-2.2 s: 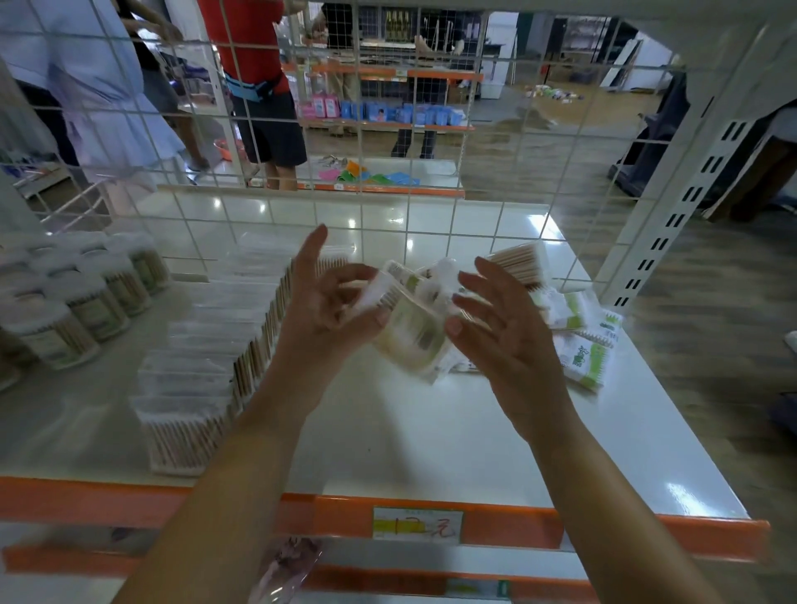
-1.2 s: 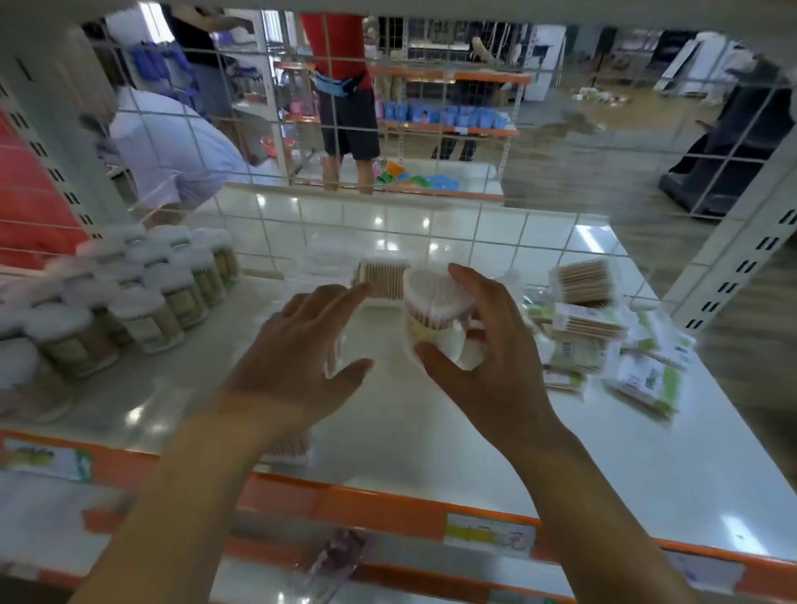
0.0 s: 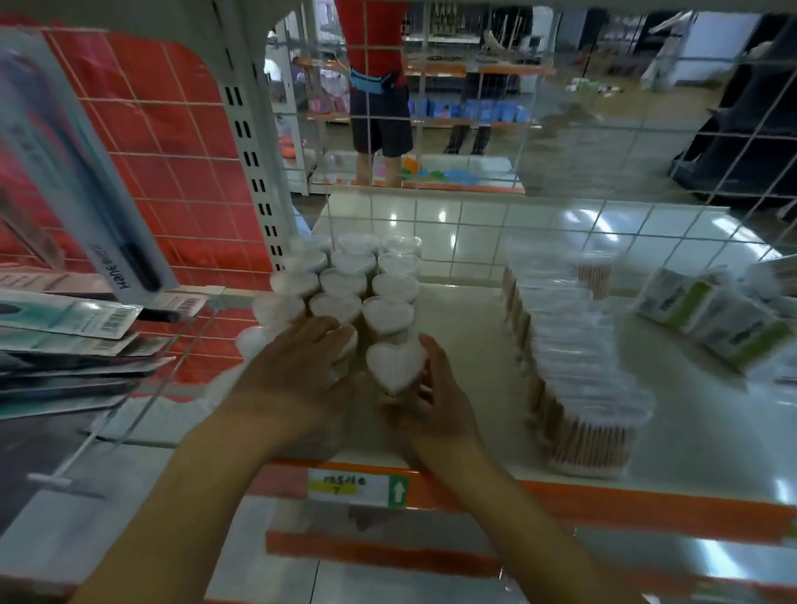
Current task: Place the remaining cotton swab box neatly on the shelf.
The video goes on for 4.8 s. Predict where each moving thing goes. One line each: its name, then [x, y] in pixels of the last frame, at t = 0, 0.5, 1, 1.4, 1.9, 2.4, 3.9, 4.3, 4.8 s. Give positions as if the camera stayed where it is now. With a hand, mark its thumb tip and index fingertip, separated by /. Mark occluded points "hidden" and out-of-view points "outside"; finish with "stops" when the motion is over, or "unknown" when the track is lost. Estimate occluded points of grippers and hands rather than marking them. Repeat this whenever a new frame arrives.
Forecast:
heart-shaped cotton swab box: [397, 371] [388, 357] [389, 357] [388, 356] [381, 361] [374, 366] stops
left hand: [367, 378]/[349, 353] [366, 378]/[362, 322] [369, 379]/[365, 323] [378, 369]/[358, 348] [445, 371]/[431, 353] [595, 362]/[569, 345] outside outside outside
right hand: [377, 398]/[397, 337] [357, 383]/[384, 333] [364, 384]/[395, 356] [366, 385]/[387, 340] [462, 345]/[464, 302] [618, 337]/[596, 314] outside outside outside

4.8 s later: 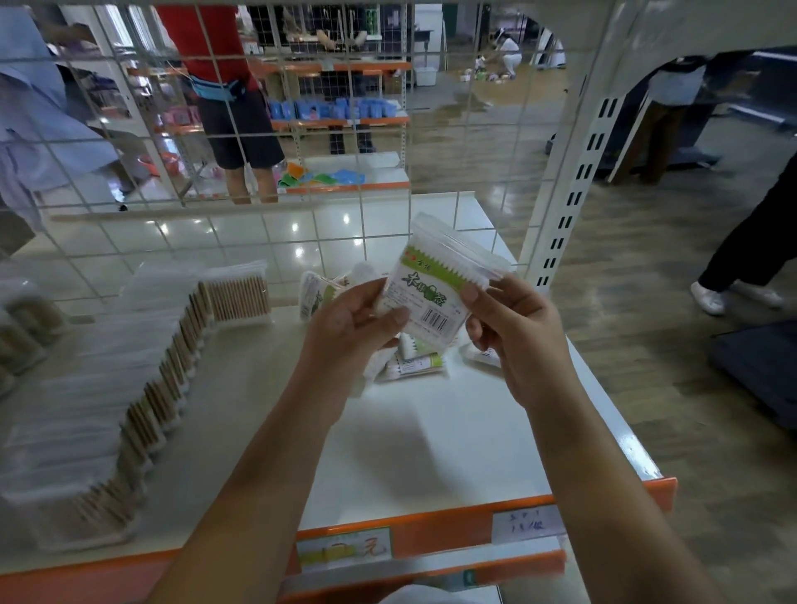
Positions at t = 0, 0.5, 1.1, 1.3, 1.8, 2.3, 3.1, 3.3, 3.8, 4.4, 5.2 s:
green-label cotton swab bag: [438, 284] [437, 297] [323, 343] [262, 344] [246, 365] [243, 307] [252, 302] [225, 306] [234, 306] stops
green-label cotton swab bag: [367, 330] [367, 330] [367, 330] [367, 330] [367, 330] [367, 330] [367, 330] [367, 330] [367, 330] [386, 347] [354, 368]
left hand: [417, 317]/[407, 283] [392, 309]/[406, 302] [289, 369]/[298, 333] [239, 393]/[225, 347] [160, 376]/[167, 356] [131, 356]/[140, 337] [123, 349]/[135, 330] [124, 348]/[133, 331] [233, 418]/[247, 395] [365, 330]/[384, 293] [345, 379]/[344, 358]
right hand: [459, 292]/[460, 283] [464, 296]/[499, 304] [346, 342]/[349, 347] [261, 341]/[258, 349] [201, 356]/[230, 328] [221, 291]/[237, 277] [245, 288]/[246, 256] [199, 293]/[205, 270] [249, 423]/[251, 403] [419, 357]/[420, 329] [413, 379]/[415, 360]

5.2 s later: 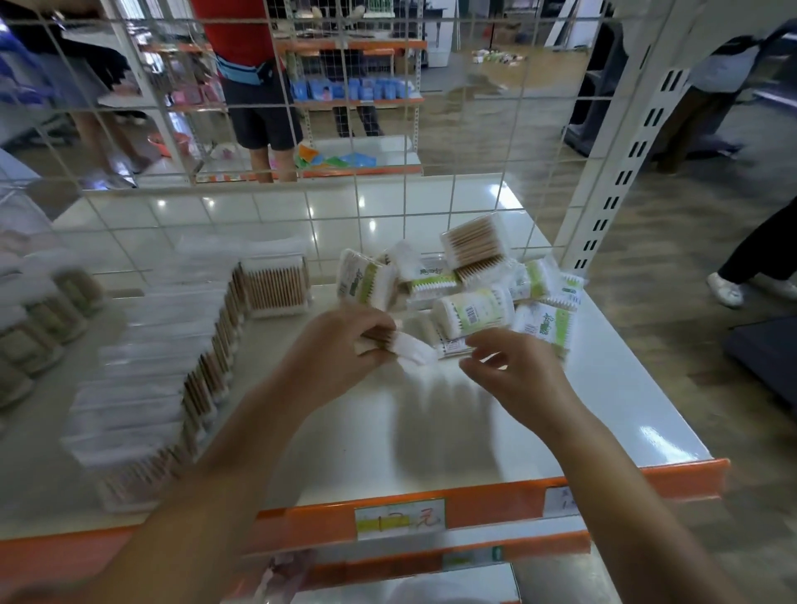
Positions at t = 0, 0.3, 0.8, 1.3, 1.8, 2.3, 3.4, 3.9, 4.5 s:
green-label cotton swab bag: [398, 345] [418, 365] [425, 376] [432, 350] [439, 369] [401, 386] [282, 293] [278, 295] [273, 296]
left hand: [393, 355]/[391, 334] [404, 353]/[404, 345] [395, 364]/[412, 360] [437, 387]/[432, 355] [421, 369]/[399, 317] [409, 364]/[421, 323] [270, 265]/[283, 252] [269, 266]/[284, 255] [288, 252]/[293, 240]
right hand: [462, 357]/[462, 338] [445, 343]/[444, 333] [444, 342]/[479, 309] [428, 361]/[428, 343] [463, 365]/[451, 351] [405, 378]/[406, 362] [399, 404]/[378, 396] [398, 407]/[377, 403] [392, 382]/[376, 346]

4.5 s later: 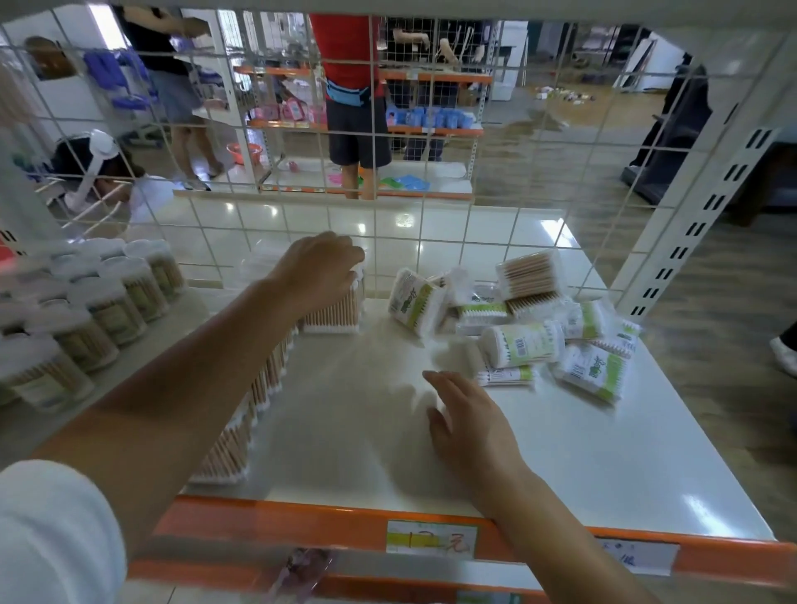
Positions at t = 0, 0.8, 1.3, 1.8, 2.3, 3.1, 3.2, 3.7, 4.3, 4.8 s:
heart-shaped cotton swab box: hidden hidden [529, 346] [538, 349] [523, 352] [417, 285] [328, 253] outside outside outside
green-label cotton swab bag: [524, 342] [532, 344] hidden hidden hidden hidden hidden [457, 365] stops
left hand: [352, 265]/[358, 254] [493, 344]/[479, 346] [501, 342]/[493, 339] [494, 373]/[502, 354] [496, 379]/[502, 354] [379, 321]/[378, 281] [301, 298]/[301, 255] outside outside outside
right hand: [435, 401]/[423, 364] [531, 380]/[531, 352] [545, 328]/[560, 337] [519, 360]/[568, 323] [507, 377]/[560, 326] [408, 329]/[465, 245] [346, 303]/[402, 202] outside outside outside/[29, 286]

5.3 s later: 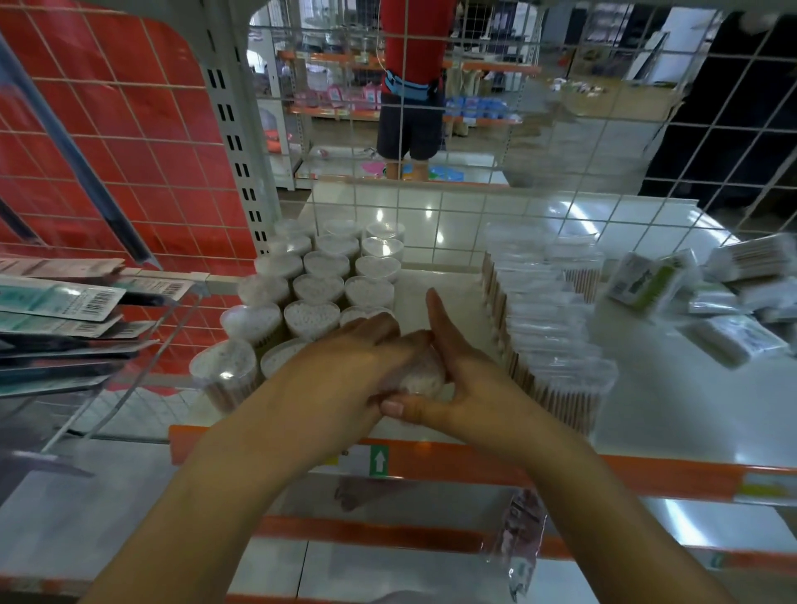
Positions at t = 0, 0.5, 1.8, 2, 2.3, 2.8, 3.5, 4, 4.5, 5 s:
heart-shaped cotton swab box: [417, 369] [382, 377] [371, 381] [378, 383] [362, 379] [333, 373] stops
heart-shaped cotton swab box: [751, 259] [751, 259] [751, 259] [751, 259] [751, 259] [751, 259] [751, 259] [751, 259] [750, 260] [724, 261]
left hand: [388, 398]/[433, 342] [365, 407]/[378, 343] [351, 383]/[345, 379] [368, 381]/[361, 366] [434, 371]/[424, 348] [587, 371]/[557, 350] [788, 379]/[734, 368] [784, 374]/[756, 376] [755, 347]/[740, 343] [742, 347]/[741, 348]
right hand: [375, 399]/[436, 276] [411, 403]/[459, 288] [380, 402]/[380, 343] [386, 396]/[381, 336] [450, 375]/[446, 314] [617, 375]/[610, 322] outside/[785, 343] outside outside [742, 283]/[744, 235]

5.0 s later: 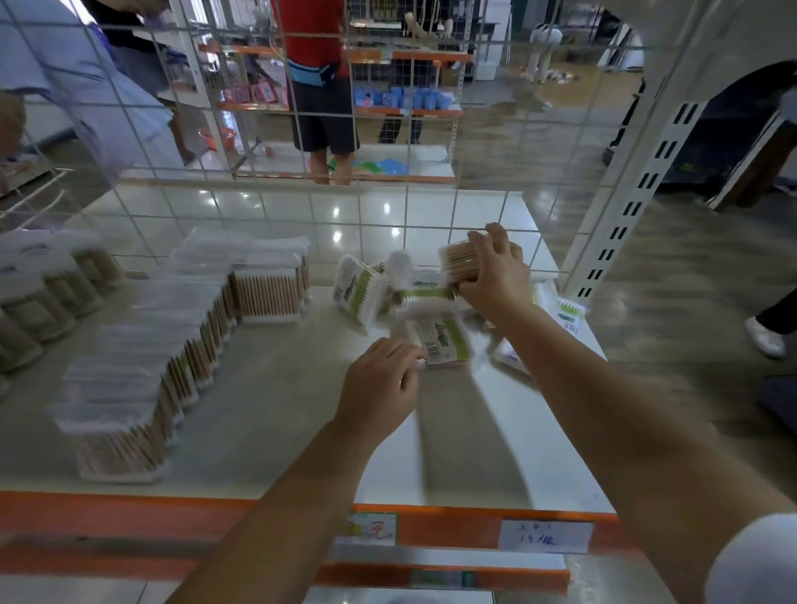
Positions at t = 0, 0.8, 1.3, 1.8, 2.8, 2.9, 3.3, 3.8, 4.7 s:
heart-shaped cotton swab box: [463, 260] [460, 299] [448, 374] [375, 328] [40, 249] [35, 246] [91, 246] [129, 261] [36, 259]
left hand: [405, 360]/[419, 360] [399, 359]/[409, 360] [421, 367]/[448, 318] [404, 352]/[359, 303] outside outside outside outside outside
right hand: [466, 285]/[471, 232] [445, 300]/[466, 290] [426, 338]/[425, 342] [373, 367]/[419, 289] [9, 269]/[43, 204] [1, 265]/[42, 199] [68, 255]/[100, 212] [118, 262]/[147, 237] [30, 275]/[64, 242]

